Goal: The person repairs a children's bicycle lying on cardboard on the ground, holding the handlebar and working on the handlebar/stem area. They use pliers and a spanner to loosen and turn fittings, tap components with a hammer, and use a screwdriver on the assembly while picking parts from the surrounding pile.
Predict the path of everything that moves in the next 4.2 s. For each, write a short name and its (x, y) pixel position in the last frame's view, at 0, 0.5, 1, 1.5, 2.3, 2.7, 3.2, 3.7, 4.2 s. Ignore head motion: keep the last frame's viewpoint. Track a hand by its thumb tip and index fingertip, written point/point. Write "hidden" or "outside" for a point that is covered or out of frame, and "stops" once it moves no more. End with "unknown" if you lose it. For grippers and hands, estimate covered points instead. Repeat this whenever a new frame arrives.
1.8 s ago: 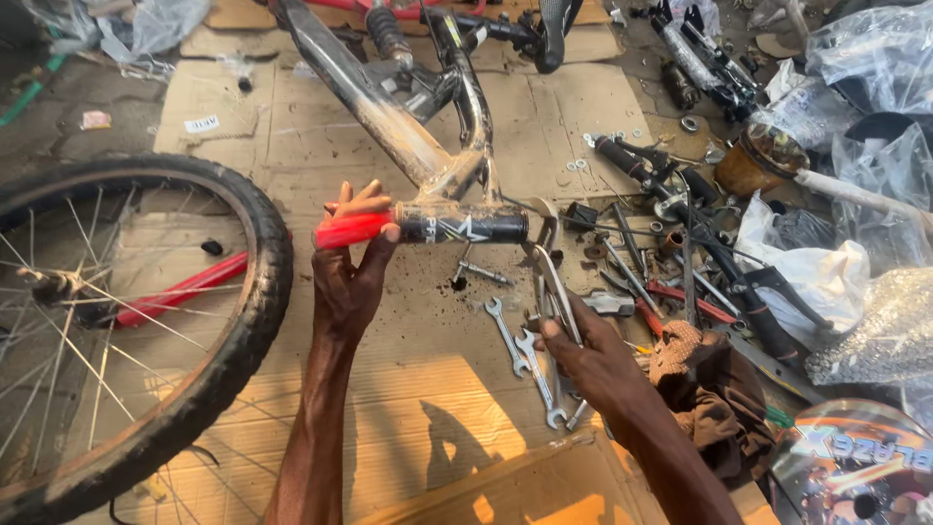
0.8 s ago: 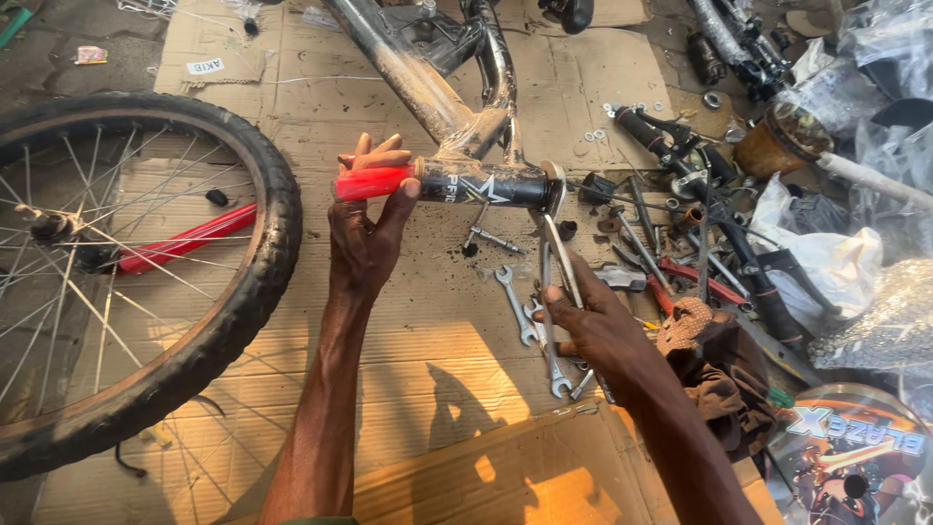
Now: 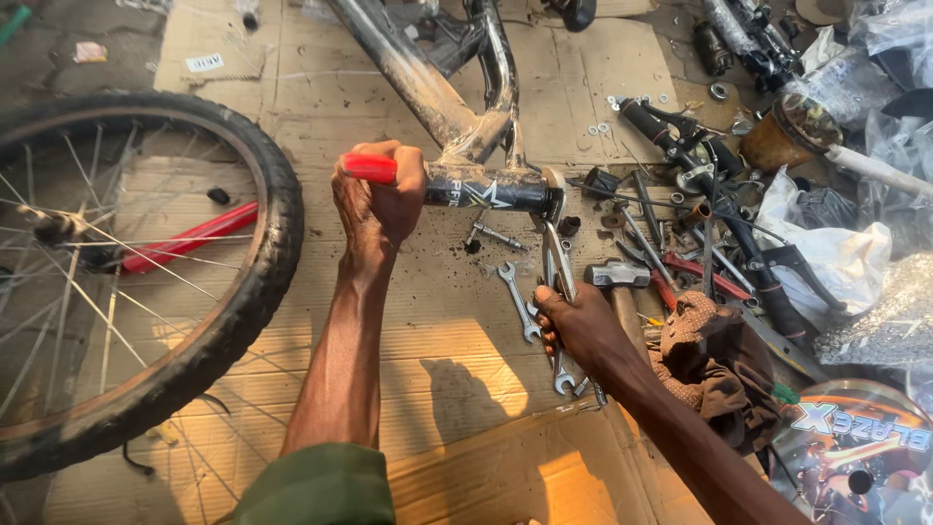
silver slip-joint pliers: (555, 262) (546, 264) (547, 291) (541, 354) (537, 358) (544, 359) (561, 331) (549, 267) (549, 264)
red bicycle fork: (370, 169) (376, 140) (366, 136) (332, 147) (331, 211) (328, 215) (337, 148) (356, 149) (366, 146)
black bicycle frame: (442, 95) (445, 91) (439, 96) (427, 104) (417, 109) (417, 111) (438, 108) (450, 98) (451, 99)
left hand: (402, 151)/(402, 174) (400, 155)/(388, 184) (403, 132)/(398, 163) (372, 109)/(337, 156) (382, 142)/(352, 204) (383, 144)/(351, 203) (377, 122)/(357, 164) (394, 126)/(386, 175) (389, 131)/(397, 182)
right hand: (538, 289)/(545, 315) (532, 290)/(539, 312) (541, 317)/(530, 338) (542, 369)/(548, 353) (541, 381)/(532, 370) (547, 375)/(543, 374) (562, 357)/(546, 347) (549, 290)/(551, 253) (537, 285)/(538, 273)

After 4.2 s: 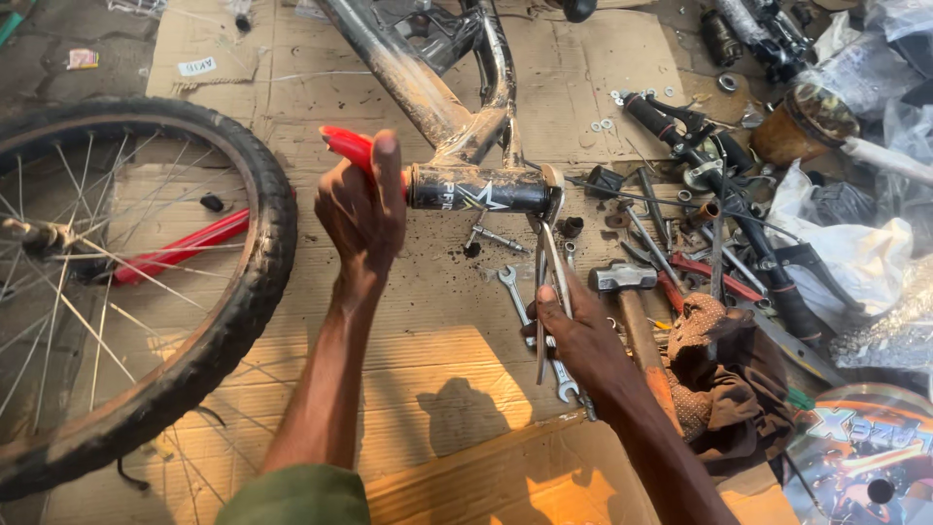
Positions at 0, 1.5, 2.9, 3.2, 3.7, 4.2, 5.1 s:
silver slip-joint pliers: (551, 267) (530, 282) (528, 287) (531, 284) (533, 290) (534, 294) (543, 293)
red bicycle fork: (357, 150) (372, 177) (350, 200) (359, 227) (369, 234) (371, 234) (382, 240)
black bicycle frame: (445, 99) (451, 123) (440, 119) (448, 121) (447, 117) (444, 116) (455, 125)
left hand: (380, 134)/(391, 186) (406, 178)/(391, 198) (401, 176)/(398, 162) (406, 196)/(389, 166) (417, 207)/(398, 171) (420, 203)/(400, 171) (424, 201)/(412, 198)
right hand: (538, 289)/(540, 276) (514, 323)/(517, 348) (517, 317)/(507, 330) (524, 313)/(516, 324) (521, 323)/(514, 337) (524, 317)/(510, 340) (512, 328)/(517, 353)

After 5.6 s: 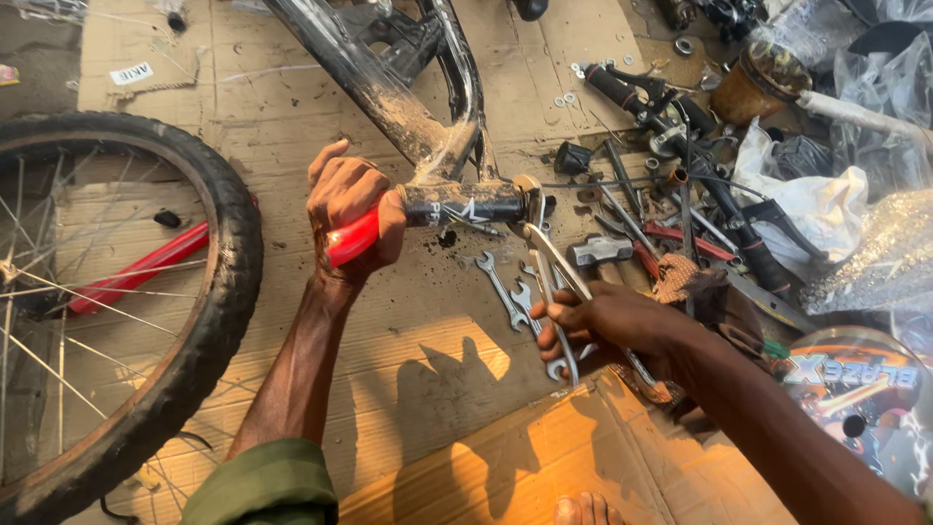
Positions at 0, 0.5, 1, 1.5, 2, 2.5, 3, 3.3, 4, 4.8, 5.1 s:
silver slip-joint pliers: (553, 271) (556, 274) (543, 268) (546, 259) (537, 269) (515, 284) (513, 285) (514, 282) (512, 287) (512, 282) (514, 280)
red bicycle fork: (354, 236) (353, 234) (354, 233) (356, 226) (358, 234) (372, 254) (367, 256) (368, 256) (357, 246) (356, 200) (355, 196)
black bicycle frame: (417, 114) (417, 116) (418, 119) (426, 128) (409, 111) (420, 130) (419, 133) (421, 135) (412, 139) stops
left hand: (392, 196)/(386, 195) (394, 193)/(385, 191) (395, 193)/(385, 192) (397, 190)/(382, 194) (395, 192)/(391, 192) (406, 210)/(396, 207) (402, 212)/(394, 211) (401, 214)/(395, 213) (394, 211)/(380, 216) (391, 196)/(375, 209) (385, 198)/(375, 219)
right hand: (549, 307)/(538, 318) (555, 310)/(545, 316) (543, 302)/(534, 307) (542, 299)/(533, 306) (524, 296)/(521, 322) (496, 311)/(512, 330) (496, 310)/(508, 327) (502, 311)/(502, 325) (498, 312)/(509, 331) (491, 301)/(507, 321) (494, 297)/(499, 316)

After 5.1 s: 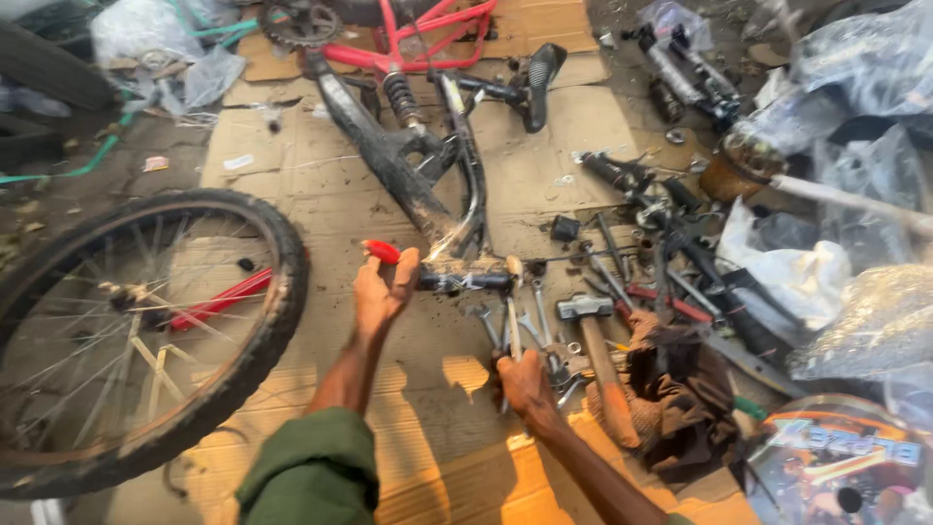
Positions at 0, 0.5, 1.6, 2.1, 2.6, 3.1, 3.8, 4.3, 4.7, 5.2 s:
silver slip-joint pliers: (512, 330) (526, 322) (516, 331) (517, 331) (519, 326) (532, 315) (524, 329) (515, 329) (523, 321) (531, 320)
red bicycle fork: (385, 254) (389, 282) (389, 289) (384, 248) (395, 277) (390, 284) (389, 250) (398, 277) (385, 236) (388, 273)
left hand: (408, 256)/(400, 273) (415, 257)/(408, 266) (415, 264)/(409, 271) (419, 247)/(406, 258) (387, 222)/(398, 273) (417, 283)/(396, 242) (410, 249)/(392, 274) (412, 244)/(409, 266) (413, 234)/(396, 263) (420, 252)/(406, 271)
right hand: (491, 343)/(498, 362) (510, 349)/(510, 360) (495, 344)/(511, 368) (496, 343)/(514, 361) (494, 343)/(508, 361) (504, 339)/(529, 356) (500, 347)/(514, 370) (496, 343)/(507, 365) (506, 347)/(508, 357) (525, 345)/(522, 355)

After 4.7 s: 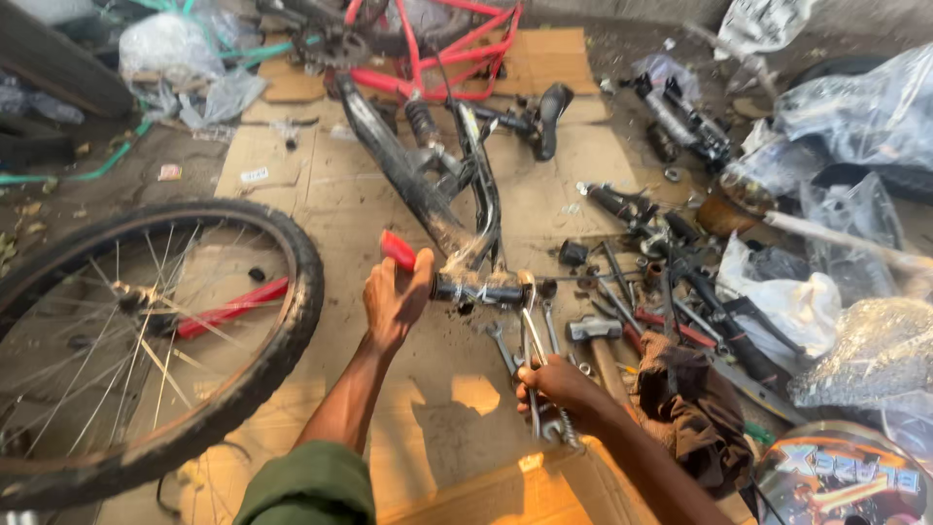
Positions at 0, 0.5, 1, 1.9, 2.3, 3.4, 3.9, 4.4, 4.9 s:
silver slip-joint pliers: (532, 341) (540, 341) (533, 343) (523, 349) (523, 348) (548, 362) (548, 337) stops
red bicycle fork: (399, 252) (403, 287) (405, 297) (395, 279) (395, 271) (394, 284) (394, 288) stops
left hand: (428, 251)/(408, 279) (437, 267)/(420, 287) (429, 276)/(421, 286) (420, 277)/(416, 293) (425, 267)/(414, 280) (432, 259)/(422, 271) (431, 265)/(423, 272) stops
right hand: (515, 368)/(516, 378) (534, 366)/(530, 376) (515, 357)/(521, 386) (507, 354)/(514, 379) (509, 349)/(518, 364) (551, 373)/(541, 374) (543, 344)/(538, 355) (552, 343)/(547, 355) (545, 347)/(545, 356)

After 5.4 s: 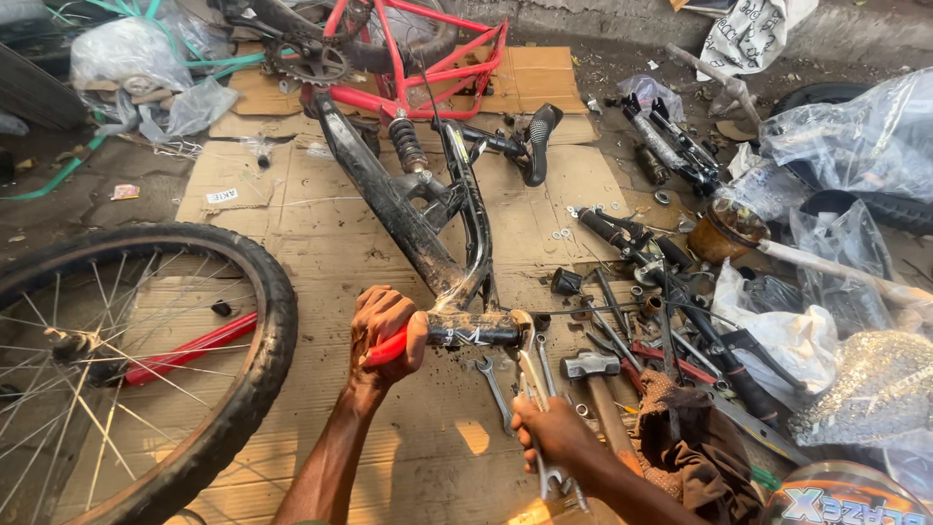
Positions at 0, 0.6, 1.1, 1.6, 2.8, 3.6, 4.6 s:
silver slip-joint pliers: (532, 382) (523, 387) (521, 387) (513, 384) (511, 383) (528, 386) (522, 389)
red bicycle fork: (386, 349) (388, 352) (382, 346) (371, 302) (367, 285) (384, 337) (375, 321)
left hand: (420, 315)/(412, 320) (415, 319)/(410, 318) (417, 316)/(402, 324) (401, 299)/(392, 322) (385, 276)/(377, 302) (409, 343)/(422, 299) (403, 312)/(394, 333)
right hand: (513, 403)/(517, 431) (497, 404)/(509, 435) (493, 408)/(504, 434) (492, 407)/(512, 432) (486, 402)/(501, 426) (507, 420)/(519, 445) (500, 424)/(509, 446)

